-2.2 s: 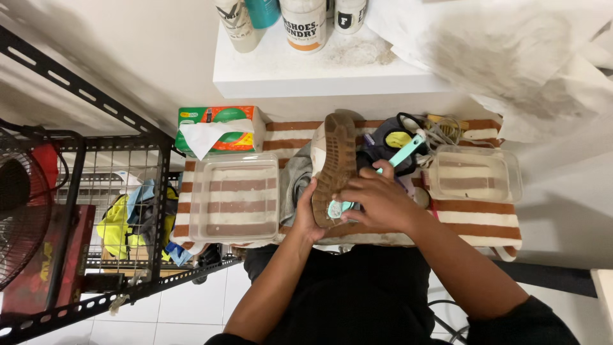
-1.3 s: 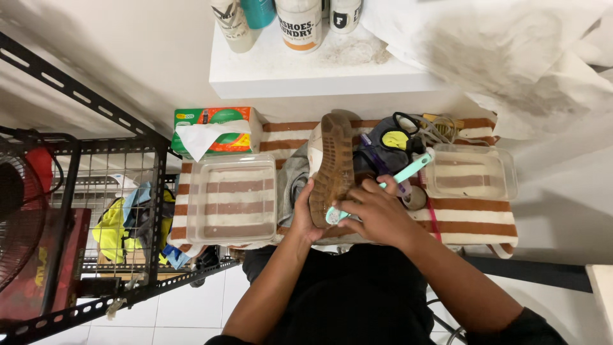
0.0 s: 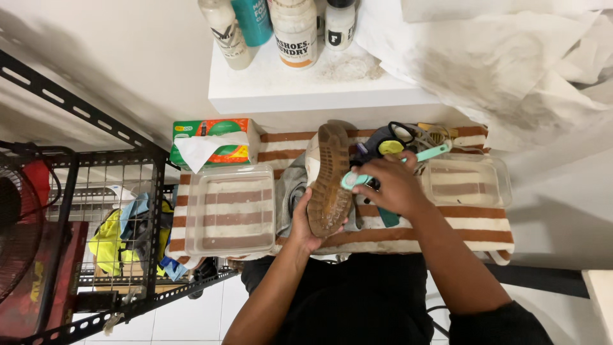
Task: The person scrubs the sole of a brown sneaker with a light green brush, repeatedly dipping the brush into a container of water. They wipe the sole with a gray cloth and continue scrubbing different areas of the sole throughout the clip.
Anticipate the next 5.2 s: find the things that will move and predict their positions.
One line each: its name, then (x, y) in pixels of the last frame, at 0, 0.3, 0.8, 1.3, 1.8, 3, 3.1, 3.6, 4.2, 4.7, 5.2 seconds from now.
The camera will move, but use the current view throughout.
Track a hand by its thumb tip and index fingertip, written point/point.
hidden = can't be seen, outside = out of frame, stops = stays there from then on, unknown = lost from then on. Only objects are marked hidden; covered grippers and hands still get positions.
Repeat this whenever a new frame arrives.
light green brush: (397, 164) (396, 169) (400, 165) (381, 178) (380, 189) (388, 181) (397, 173) (393, 177) (392, 182) (393, 187) (398, 184)
right hand: (354, 197)/(363, 183) (352, 204)/(362, 192) (358, 202)/(367, 190) (342, 231)/(352, 213) (339, 241)/(349, 225) (347, 229)/(359, 214) (353, 213)/(363, 199) (351, 219)/(360, 206) (349, 231)/(361, 214) (341, 231)/(356, 216) (346, 223)/(361, 207)

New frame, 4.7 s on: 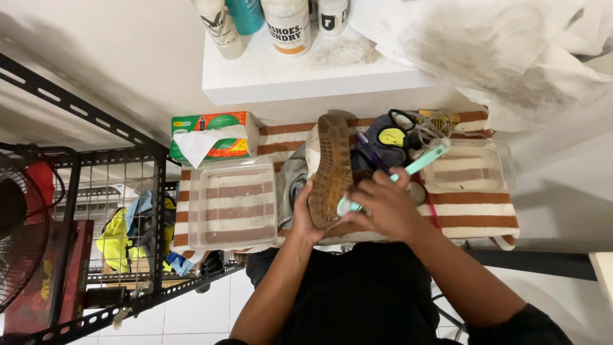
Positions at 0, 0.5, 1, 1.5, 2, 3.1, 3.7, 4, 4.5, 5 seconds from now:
light green brush: (394, 177) (399, 173) (399, 154) (395, 151) (388, 155) (383, 157) (387, 152) (383, 152) (393, 157) (390, 165)
right hand: (342, 223)/(357, 207) (347, 215)/(362, 198) (351, 193)/(363, 176) (347, 193)/(362, 180) (344, 201)/(357, 188) (339, 202)/(351, 187) (344, 195)/(354, 180) (339, 196)/(351, 180) (349, 203)/(358, 186) (349, 215)/(358, 196)

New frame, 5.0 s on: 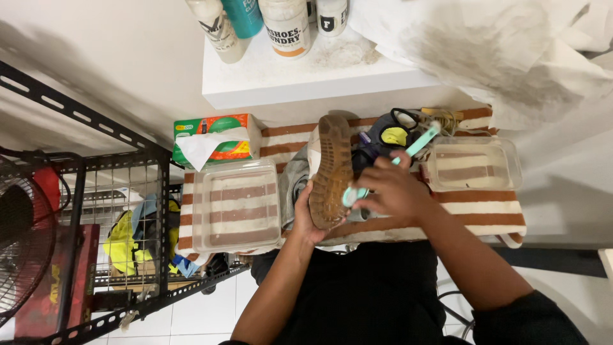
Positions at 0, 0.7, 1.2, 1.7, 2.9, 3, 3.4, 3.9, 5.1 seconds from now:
light green brush: (392, 164) (391, 164) (394, 146) (378, 154) (391, 170) (396, 162) (382, 176) (390, 171) (389, 155)
right hand: (352, 216)/(360, 196) (340, 213)/(355, 197) (343, 185)/(359, 173) (336, 205)/(346, 188) (347, 218)/(358, 200) (348, 209)/(361, 193) (339, 233)/(352, 213) (345, 224)/(356, 207) (346, 202)/(358, 187)

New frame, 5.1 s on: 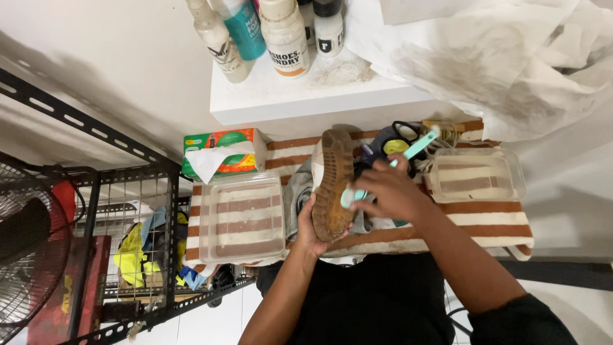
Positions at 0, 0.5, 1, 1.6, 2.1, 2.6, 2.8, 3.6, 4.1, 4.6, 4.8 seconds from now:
white sneaker with brown sole: (334, 184) (335, 183) (334, 185) (334, 183) (334, 184) (333, 183) (333, 183) (329, 189) (302, 195) (304, 189) (310, 185)
light green brush: (391, 166) (399, 167) (394, 171) (387, 167) (381, 171) (382, 178) (379, 185) (387, 209) (373, 214) (360, 219) (360, 219)
gray cloth: (299, 198) (299, 198) (299, 198) (299, 198) (299, 198) (299, 198) (299, 198) (299, 198) (336, 199) (341, 186) (358, 185)
left hand: (318, 193)/(342, 205) (318, 195)/(341, 204) (316, 194)/(342, 203) (316, 191)/(344, 202) (316, 194)/(343, 205) (316, 194)/(342, 205) (316, 194)/(340, 204) (307, 206)/(338, 211) (275, 218)/(320, 219) (281, 217)/(314, 212) (296, 212)/(319, 203)
right hand: (349, 213)/(361, 198) (351, 221)/(366, 207) (352, 224)/(363, 208) (354, 205)/(363, 190) (350, 196)/(362, 181) (345, 216)/(356, 202) (336, 230)/(348, 216) (367, 162)/(376, 156) (328, 174)/(343, 162) (354, 180)/(353, 169) (386, 176)/(380, 168)

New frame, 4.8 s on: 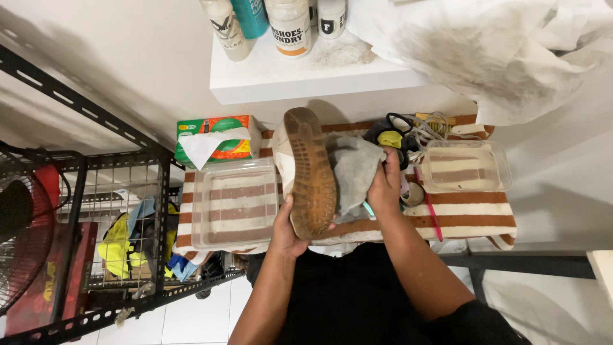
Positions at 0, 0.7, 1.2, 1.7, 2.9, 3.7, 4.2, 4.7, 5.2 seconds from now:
white sneaker with brown sole: (306, 172) (300, 164) (307, 160) (301, 166) (326, 163) (332, 167) stops
light green brush: (364, 198) (364, 198) (364, 198) (364, 198) (406, 151) (487, 178) (476, 177) (420, 155) (407, 144)
gray cloth: (353, 172) (346, 175) (345, 186) (349, 180) (312, 186) stops
left hand: (291, 198)/(314, 191) (301, 183)/(310, 184) (305, 181)/(301, 181) (287, 189)/(308, 182) (304, 172)/(338, 183) (312, 190)/(344, 187) (317, 190)/(349, 189) (315, 183)/(343, 194) (317, 180)/(344, 193)
right hand: (380, 165)/(375, 157) (332, 165)/(333, 167) (309, 231)/(326, 235) (329, 207)/(335, 214) (400, 170)/(395, 158) (500, 196)/(486, 192) (469, 179)/(485, 191) (375, 196)/(376, 174) (358, 195)/(367, 181)

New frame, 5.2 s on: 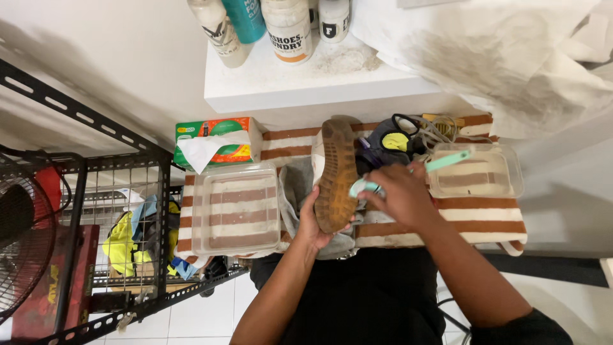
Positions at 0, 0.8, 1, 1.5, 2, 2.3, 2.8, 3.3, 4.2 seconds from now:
light green brush: (412, 172) (399, 171) (407, 163) (404, 165) (450, 158) (554, 191) (516, 179) (372, 168) (392, 159)
right hand: (360, 201)/(370, 186) (352, 213)/(364, 197) (362, 198)/(372, 182) (358, 199)/(367, 183) (385, 178)/(400, 163) (483, 173)/(502, 180) (447, 177)/(465, 178) (330, 220)/(339, 206) (338, 198)/(352, 185)

